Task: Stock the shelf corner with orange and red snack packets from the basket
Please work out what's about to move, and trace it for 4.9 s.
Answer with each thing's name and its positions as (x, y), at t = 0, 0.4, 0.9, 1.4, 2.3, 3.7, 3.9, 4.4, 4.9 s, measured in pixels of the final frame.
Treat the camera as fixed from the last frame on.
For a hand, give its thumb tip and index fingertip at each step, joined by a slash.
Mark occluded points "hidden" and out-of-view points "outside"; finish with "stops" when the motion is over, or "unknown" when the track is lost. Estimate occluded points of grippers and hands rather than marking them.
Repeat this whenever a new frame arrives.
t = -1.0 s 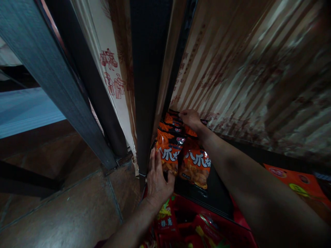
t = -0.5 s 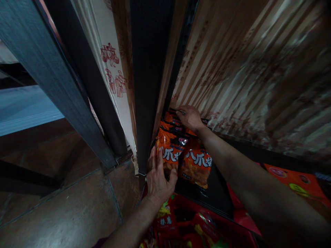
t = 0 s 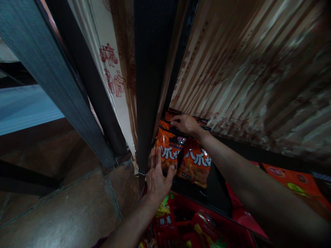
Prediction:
right hand: (172, 123)/(170, 123) (182, 125)/(179, 125) (190, 143)/(187, 135) (181, 127)/(181, 122) (181, 118)/(178, 117) (179, 119)/(178, 120) (179, 118)/(177, 118) (177, 118)/(176, 118) (172, 130)/(171, 131)

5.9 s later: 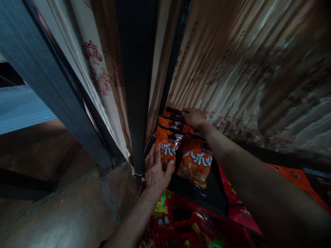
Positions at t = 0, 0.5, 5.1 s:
orange and black snack packet: (168, 148) (168, 148) (154, 140)
left hand: (170, 161)/(159, 145) (170, 160)/(160, 144) outside
right hand: (183, 113)/(181, 112) (182, 113)/(180, 112) outside

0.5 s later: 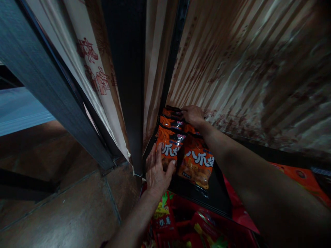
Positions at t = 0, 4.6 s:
orange and black snack packet: (169, 148) (154, 140)
left hand: (170, 161)/(160, 145) outside
right hand: (183, 113)/(180, 111) outside

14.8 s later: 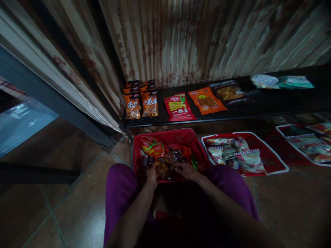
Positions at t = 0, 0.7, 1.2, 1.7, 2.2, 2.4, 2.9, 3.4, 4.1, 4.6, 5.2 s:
brown snack packet with clear window: (164, 167) (163, 153) (164, 142) (160, 139) (166, 131) (167, 132) (171, 125) (170, 123) (170, 120) (168, 115) (162, 129)
left hand: (156, 164)/(157, 163) (158, 150)/(158, 145) (152, 126)/(154, 126) (143, 119)/(149, 122) (158, 134)/(161, 130) (160, 134)/(163, 132) (165, 133)/(165, 127) (163, 130)/(163, 125) (164, 130)/(162, 125) (162, 126)/(161, 120) (160, 138)/(161, 132)

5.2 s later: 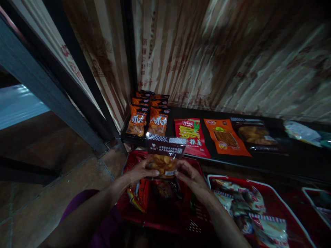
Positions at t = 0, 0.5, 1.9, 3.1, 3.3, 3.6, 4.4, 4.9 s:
brown snack packet with clear window: (164, 157) (163, 171) (178, 195) stops
red snack packet with yellow sticks picture: (191, 137) (191, 137) (191, 137) (198, 143) (198, 143) (198, 140) (200, 142) (200, 142)
left hand: (160, 174)/(162, 162) (156, 185)/(159, 175) (171, 187)/(170, 188) (176, 166)/(177, 163) (179, 174)/(180, 174) (178, 178)/(180, 179) (185, 159)/(181, 159) (187, 151)/(181, 153)
right hand: (176, 171)/(175, 168) (170, 180)/(167, 178) (187, 186)/(181, 181) (208, 157)/(208, 148) (208, 159)/(206, 153) (208, 157)/(206, 152) (210, 157)/(205, 151) (211, 154)/(205, 149)

